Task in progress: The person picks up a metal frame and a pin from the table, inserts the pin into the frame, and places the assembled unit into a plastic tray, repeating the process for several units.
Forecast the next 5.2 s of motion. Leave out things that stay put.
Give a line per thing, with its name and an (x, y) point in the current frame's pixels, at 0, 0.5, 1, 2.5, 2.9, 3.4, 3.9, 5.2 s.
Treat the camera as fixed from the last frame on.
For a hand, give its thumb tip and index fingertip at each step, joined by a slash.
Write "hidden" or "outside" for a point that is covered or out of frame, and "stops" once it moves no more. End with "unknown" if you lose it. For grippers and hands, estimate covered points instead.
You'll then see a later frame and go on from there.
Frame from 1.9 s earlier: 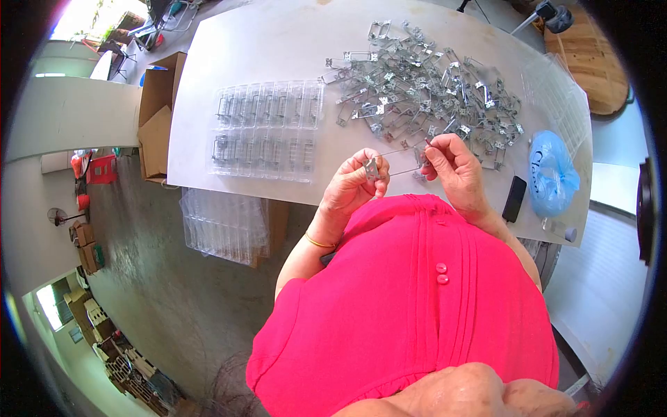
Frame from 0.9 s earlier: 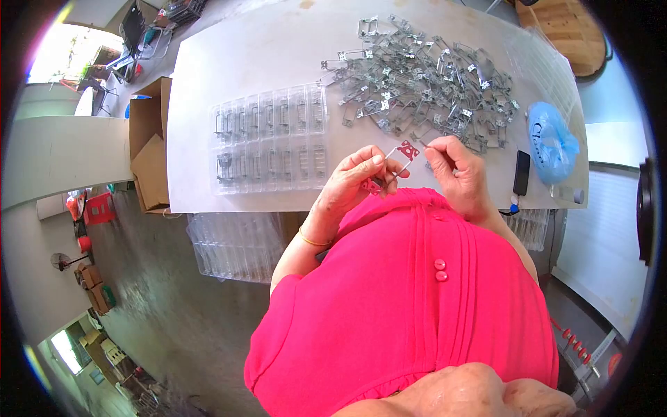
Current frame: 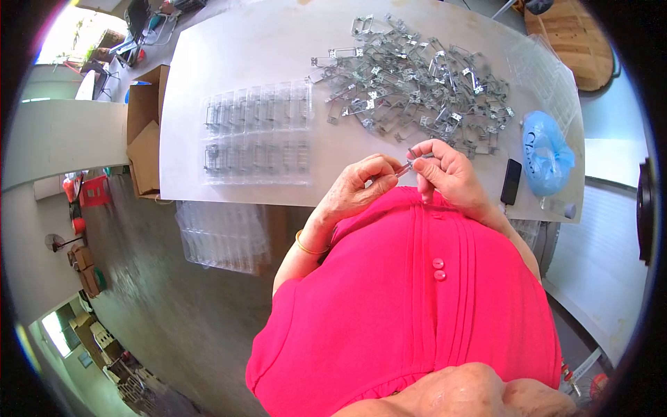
metal wire frame with end brackets: (396, 172) (420, 174) (394, 169) (400, 194) (395, 170) (403, 169) (374, 187) (363, 177)
thin metal pin: (415, 160) (422, 154) (429, 147) (423, 159) (415, 151) (410, 152) (385, 168) (379, 164)
left hand: (396, 180)/(394, 180) (416, 192)/(411, 190) (381, 161)/(385, 175) (392, 200)/(390, 206) (383, 161)/(387, 177) (400, 173)/(405, 178) (371, 170)/(376, 184) (359, 174)/(373, 160)
right hand: (418, 162)/(414, 157) (434, 163)/(443, 166) (437, 150)/(436, 145) (420, 146)/(418, 153) (426, 155)/(432, 152) (420, 159)/(425, 163) (399, 172)/(402, 170) (392, 173)/(392, 174)

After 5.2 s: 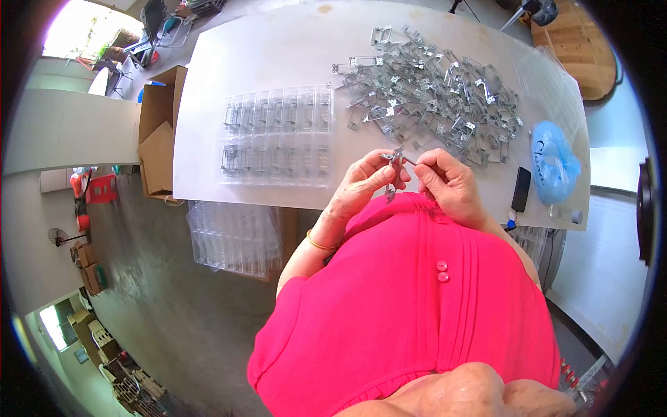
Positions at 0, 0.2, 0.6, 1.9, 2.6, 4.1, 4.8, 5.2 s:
metal wire frame with end brackets: (394, 174) (402, 176) (421, 169) (385, 173) (406, 173) (406, 169) (388, 171) (385, 165)
thin metal pin: (410, 162) (417, 160) (429, 163) (403, 149) hidden (437, 142) (399, 174) (408, 169)
left hand: (391, 170)/(403, 158) (403, 170)/(413, 162) (421, 175)/(425, 167) (377, 161)/(400, 158) (399, 183)/(409, 169) (407, 163)/(419, 162) (389, 185)/(393, 166) (386, 180)/(390, 158)
right hand: (422, 170)/(422, 172) (428, 169)/(427, 170) (441, 171)/(443, 172) (420, 156)/(419, 148) (419, 171)/(412, 159) (451, 139)/(450, 135) (407, 171)/(409, 176) (415, 179)/(415, 185)

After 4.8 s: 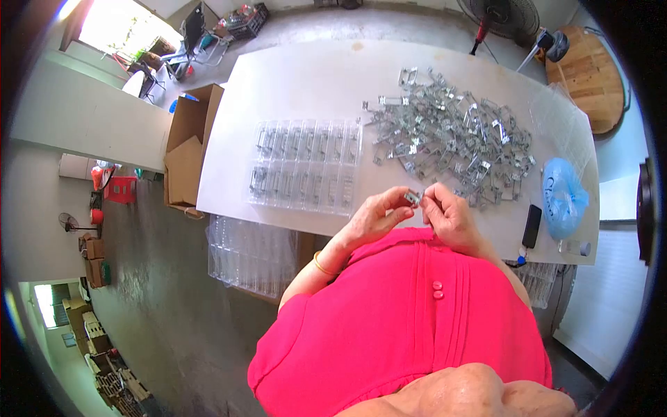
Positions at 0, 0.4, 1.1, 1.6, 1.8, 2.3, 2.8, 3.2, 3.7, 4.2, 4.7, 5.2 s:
metal wire frame with end brackets: (411, 199) (409, 194) (467, 209) (480, 178) (472, 183) (447, 191) (418, 195) (415, 191) (436, 192) (450, 191) (383, 186) (325, 195)
thin metal pin: (421, 201) (428, 198) (473, 160) (498, 137) (490, 138) (461, 157) (425, 177) (437, 159) (453, 156) (465, 154) (452, 159) (424, 168)
left hand: (411, 212)/(415, 196) (408, 207)/(413, 188) (454, 206)/(468, 198) (454, 176)/(450, 174) (461, 184)/(456, 183) (446, 190)/(443, 189) (416, 193)/(417, 188) (408, 189)/(409, 182) (430, 185)/(432, 184) (448, 183)/(449, 185) (384, 183)/(382, 182) (330, 196)/(328, 197)
right hand: (427, 199)/(429, 203) (435, 207)/(434, 213) (466, 176)/(457, 177) (494, 145)/(493, 148) (488, 147)/(486, 147) (462, 162)/(461, 160) (424, 185)/(426, 179) (430, 170)/(434, 165) (451, 162)/(451, 160) (464, 159)/(463, 157) (452, 165)/(450, 165) (423, 177)/(422, 175)

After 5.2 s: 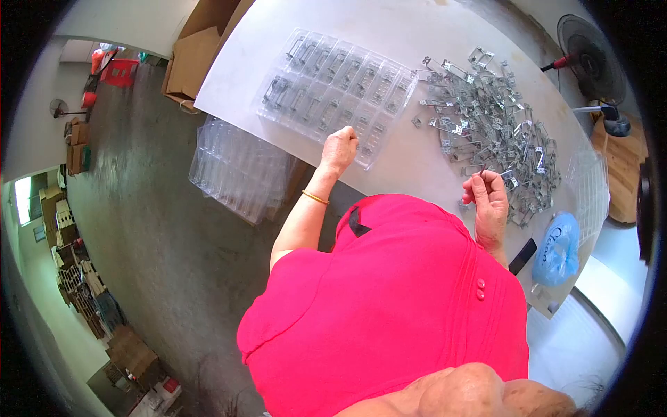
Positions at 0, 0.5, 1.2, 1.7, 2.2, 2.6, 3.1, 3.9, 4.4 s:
thin metal pin: (483, 170) (483, 171) (485, 171) (485, 176) (483, 178) (481, 181) (489, 190) (552, 244) (547, 237)
left hand: (357, 140)/(354, 139) (354, 136)/(353, 135) (332, 132)/(334, 126) (332, 139)/(335, 134) (352, 140)/(355, 138) (353, 140)/(356, 135) (357, 140)/(358, 131) (468, 206)/(464, 195) (479, 188)/(475, 186)

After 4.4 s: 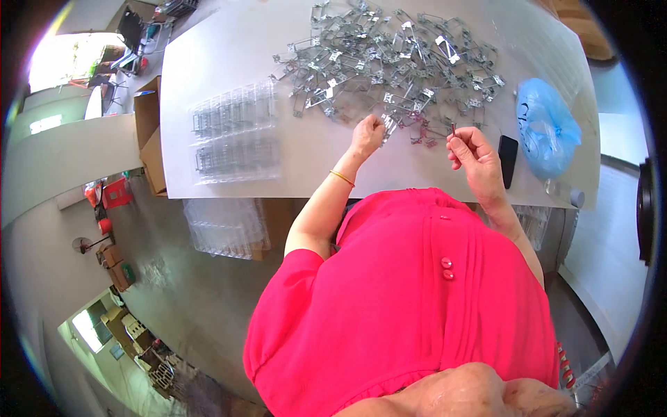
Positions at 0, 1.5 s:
thin metal pin: (453, 130) (375, 113)
metal wire frame with end brackets: (387, 127) (329, 127)
left hand: (383, 128)/(380, 128) (328, 110)/(330, 115)
right hand: (456, 141)/(452, 140) (376, 123)/(378, 124)

